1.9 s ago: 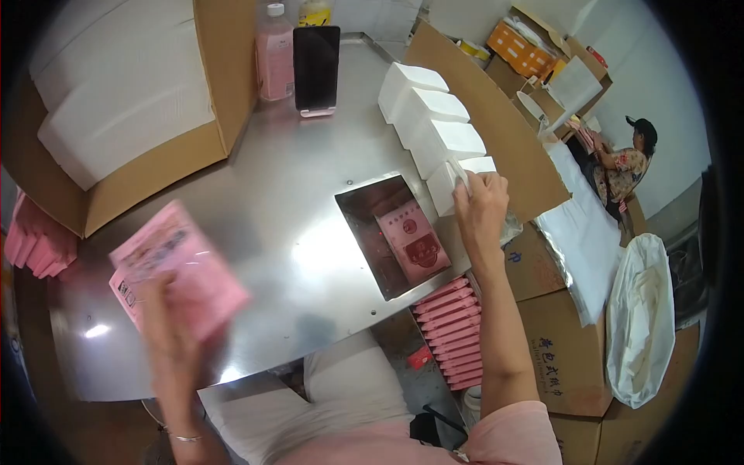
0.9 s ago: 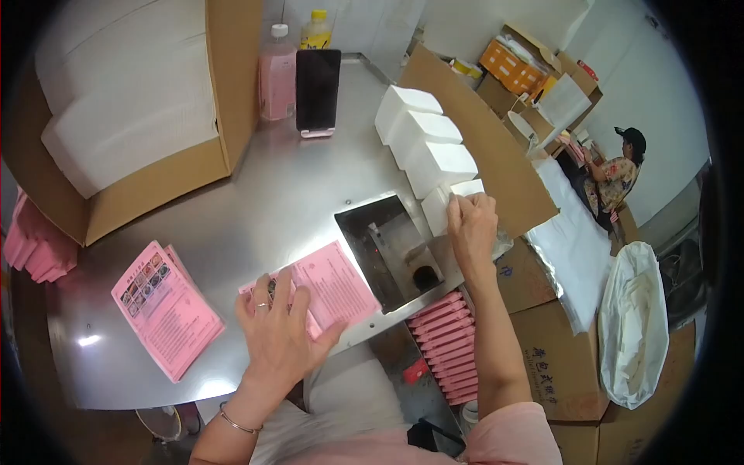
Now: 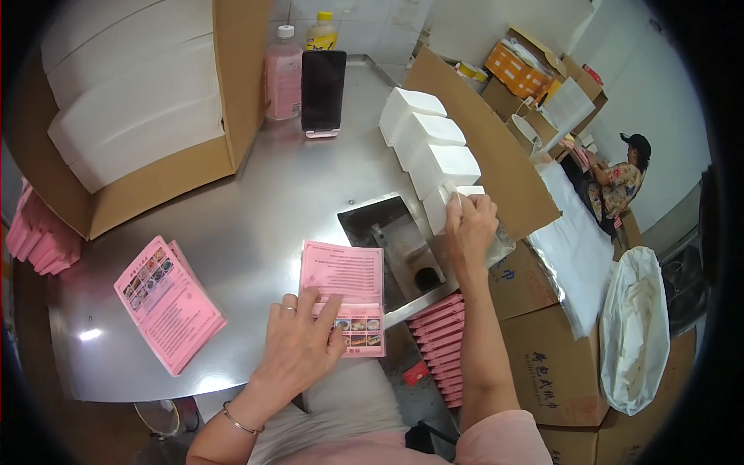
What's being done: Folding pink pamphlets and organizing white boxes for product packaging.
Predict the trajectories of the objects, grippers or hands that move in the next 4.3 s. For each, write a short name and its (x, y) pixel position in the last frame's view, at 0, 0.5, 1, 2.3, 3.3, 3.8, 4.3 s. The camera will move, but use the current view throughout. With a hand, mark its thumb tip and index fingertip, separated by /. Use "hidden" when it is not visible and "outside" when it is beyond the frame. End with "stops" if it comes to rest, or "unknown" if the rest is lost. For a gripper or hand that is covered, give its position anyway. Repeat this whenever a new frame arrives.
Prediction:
pink printed sleeve: (343, 299) (326, 280) (374, 254) hidden hidden hidden hidden
pink printed sleeve: (169, 303) (169, 303) (169, 303) (331, 290) (370, 251) (410, 257) hidden
pink printed sleeve: hidden hidden hidden (171, 306) (171, 306) (180, 291) (336, 285)
folded white tissues: (463, 192) (329, 320) hidden hidden hidden hidden hidden
left hand: (334, 330)/(336, 299) (320, 330)/(315, 282) (262, 352)/(268, 336) (330, 320)/(314, 285) (298, 341)/(309, 296) (179, 323)/(176, 306) (332, 340)/(317, 281)
right hand: (453, 203)/(458, 198) (361, 332)/(347, 316) (391, 259)/(389, 254) (444, 215)/(455, 200) (370, 261)/(368, 249) (450, 217)/(453, 209) (338, 315)/(330, 293)

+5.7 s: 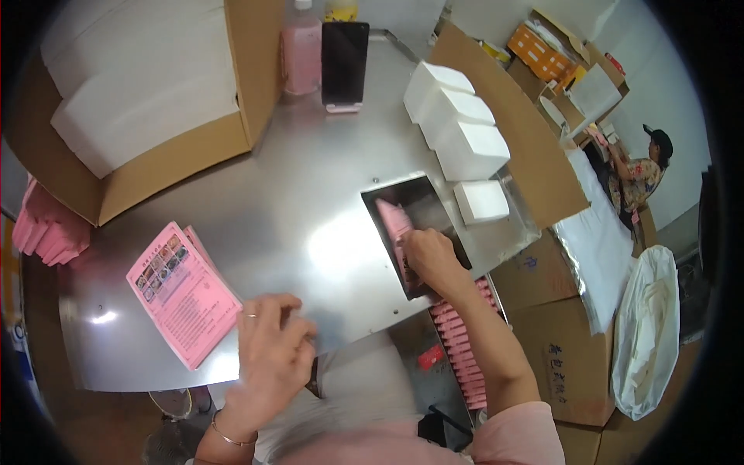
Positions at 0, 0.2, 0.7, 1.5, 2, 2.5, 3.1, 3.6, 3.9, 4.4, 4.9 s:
pink printed sleeve: (398, 236) (425, 237) hidden hidden hidden hidden hidden hidden hidden hidden hidden
pink printed sleeve: (183, 295) (180, 288) (372, 286) (345, 274) (356, 261) (395, 246) (437, 255) hidden hidden hidden hidden
pink printed sleeve: hidden hidden (184, 298) (184, 298) (184, 298) (184, 298) (193, 268) (191, 239) (339, 271) (360, 289) (331, 278)
folded white tissues: hidden (473, 193) (426, 214) hidden hidden hidden hidden hidden hidden hidden hidden
folded white tissues: hidden hidden hidden (480, 194) (352, 307) hidden hidden hidden hidden hidden hidden
folded white tissues: hidden hidden hidden hidden (477, 204) (477, 204) (517, 123) hidden hidden hidden hidden
folded white tissues: hidden hidden hidden hidden hidden hidden hidden (476, 134) (471, 137) (426, 170) hidden
left hand: (298, 340)/(299, 309) (183, 331)/(171, 313) (360, 326)/(363, 289) (357, 306)/(333, 276) (342, 320)/(343, 262) (215, 324)/(206, 292) (195, 294)/(187, 282) (219, 293)/(216, 277) (344, 300)/(346, 294) (350, 317)/(343, 285) (349, 312)/(333, 268)
right hand: (406, 247)/(405, 241) (457, 206)/(462, 199) (428, 251)/(425, 228) (470, 211)/(471, 202) (353, 324)/(343, 305) (419, 237)/(426, 227) (499, 140)/(502, 135) (461, 145)/(467, 142) (464, 143)/(465, 140) (428, 211)/(422, 186) (410, 221)/(421, 192)

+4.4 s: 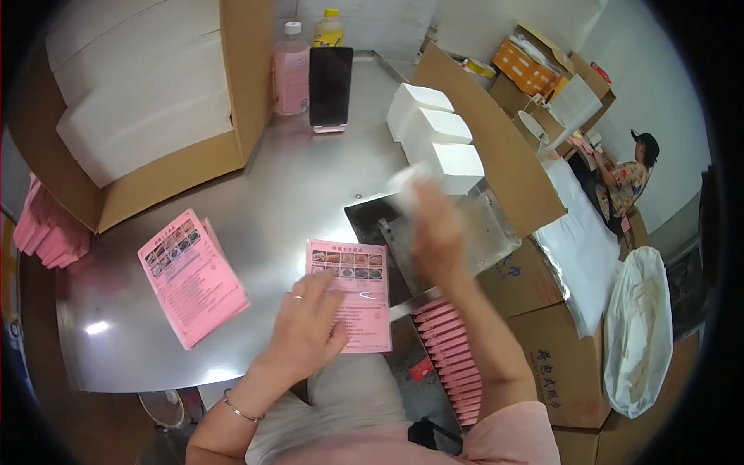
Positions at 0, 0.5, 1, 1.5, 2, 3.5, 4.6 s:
pink printed sleeve: (349, 296) (322, 285) (322, 280) (354, 290) (373, 252) hidden hidden
pink printed sleeve: (192, 278) (192, 278) (192, 278) (192, 278) (192, 278) (338, 280) (338, 271)
stack of white tissues: (453, 169) (453, 169) (456, 198) (452, 205) stops
left hand: (340, 324)/(333, 294) (339, 319)/(323, 278) (339, 310)/(317, 279) (349, 318)/(341, 284) (323, 318)/(319, 269) (336, 331)/(325, 283) (338, 325)/(329, 270)
right hand: (413, 224)/(407, 201) (396, 234)/(405, 206) (456, 203)/(465, 199) (460, 215)/(458, 190) (374, 254)/(376, 245) (370, 296)/(353, 274) (343, 338)/(334, 319)

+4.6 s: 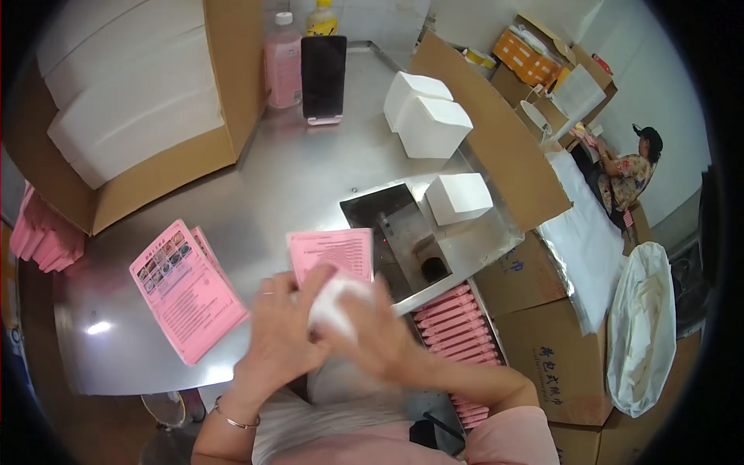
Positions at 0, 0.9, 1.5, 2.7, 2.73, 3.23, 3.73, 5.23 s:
pink printed sleeve: (331, 267) (416, 246) hidden hidden hidden hidden hidden hidden
pink printed sleeve: (187, 291) (275, 269) (324, 280) (378, 239) (386, 230) (414, 256) hidden hidden
pink printed sleeve: hidden (182, 288) (182, 288) (182, 288) (182, 288) (339, 278) (314, 278) (413, 249)
left hand: (331, 325)/(320, 267) (284, 314)/(289, 295) (343, 320)/(325, 274) (251, 342)/(253, 322) (220, 336)/(216, 316) (332, 327)/(339, 293) (335, 317)/(318, 264) (185, 329)/(172, 305)
right hand: (337, 337)/(327, 318) (461, 201)/(460, 183) (368, 289)/(362, 258) (399, 258)/(401, 249) (409, 242)/(413, 231) (438, 214)/(440, 196) (363, 278)/(357, 256) (442, 213)/(447, 207)

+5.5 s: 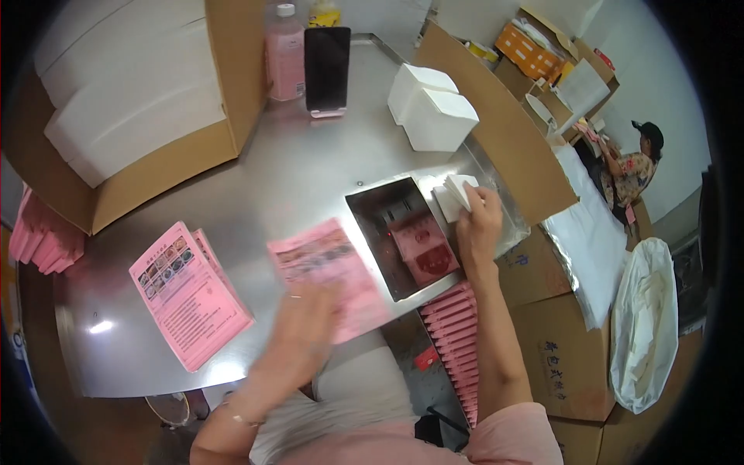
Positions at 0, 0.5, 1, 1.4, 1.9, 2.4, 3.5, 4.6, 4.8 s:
pink printed sleeve: (328, 281) (302, 254) (327, 274) (338, 276) (340, 274) (345, 277) (410, 237) hidden hidden
pink printed sleeve: (188, 296) (188, 296) (188, 296) (188, 296) (188, 296) (188, 296) (178, 292) (325, 274) (341, 283)
stack of white tissues: (448, 203) (448, 203) (483, 164) hidden hidden hidden hidden hidden hidden
stack of white tissues: (439, 121) (439, 121) (439, 121) (439, 121) (439, 121) (439, 121) (416, 115) (463, 190) (463, 190)
left hand: (316, 313)/(315, 285) (344, 310)/(315, 251) (352, 319)/(323, 279) (356, 307)/(331, 281) (356, 306)/(333, 281) (351, 308)/(338, 282) (193, 331)/(183, 302) (327, 306)/(323, 299) (341, 308)/(337, 298)
right hand: (455, 205)/(454, 188) (332, 287)/(326, 269) (486, 172)/(485, 178) (436, 106)/(443, 110) (438, 113)/(442, 110) (440, 114)/(444, 113) (444, 105)/(438, 99) (475, 190)/(479, 184) (482, 193)/(482, 173)

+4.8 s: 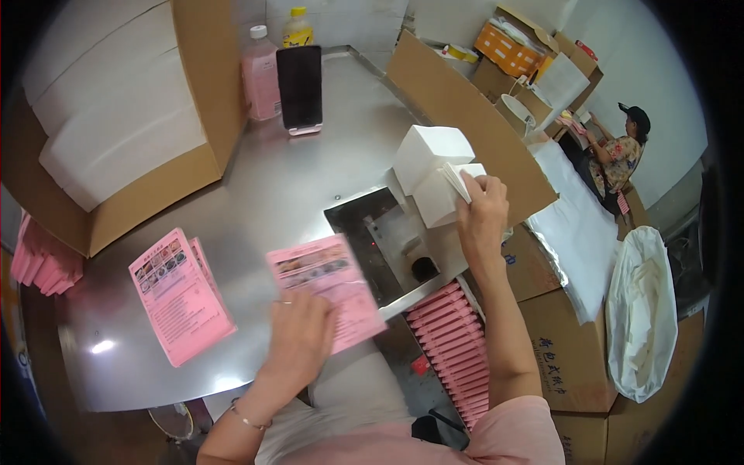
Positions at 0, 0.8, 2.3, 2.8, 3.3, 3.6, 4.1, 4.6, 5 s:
pink printed sleeve: (327, 294) (317, 283) (399, 247) hidden hidden hidden hidden hidden hidden
pink printed sleeve: (181, 296) (181, 296) (253, 281) (316, 259) (312, 288) (335, 296) (325, 275) (364, 246) (404, 248)
pink printed sleeve: hidden hidden (174, 303) (174, 303) (174, 303) (174, 303) (174, 303) (174, 303) (217, 289)
folded white tissues: hidden hidden hidden hidden (454, 182) (452, 184) (328, 321) hidden hidden
left hand: (327, 317)/(322, 308) (331, 313)/(307, 283) (269, 328)/(269, 305) (333, 317)/(311, 270) (329, 319)/(304, 289) (345, 325)/(324, 296) (317, 332)/(309, 280) (234, 340)/(231, 325) (231, 317)/(228, 306)
right hand: (460, 199)/(458, 179) (442, 196)/(451, 182) (455, 196)/(457, 183) (321, 306)/(312, 291) (444, 200)/(447, 192) (445, 201)/(446, 188) (346, 327)/(329, 312) (388, 249)/(388, 246) (445, 203)/(447, 195)

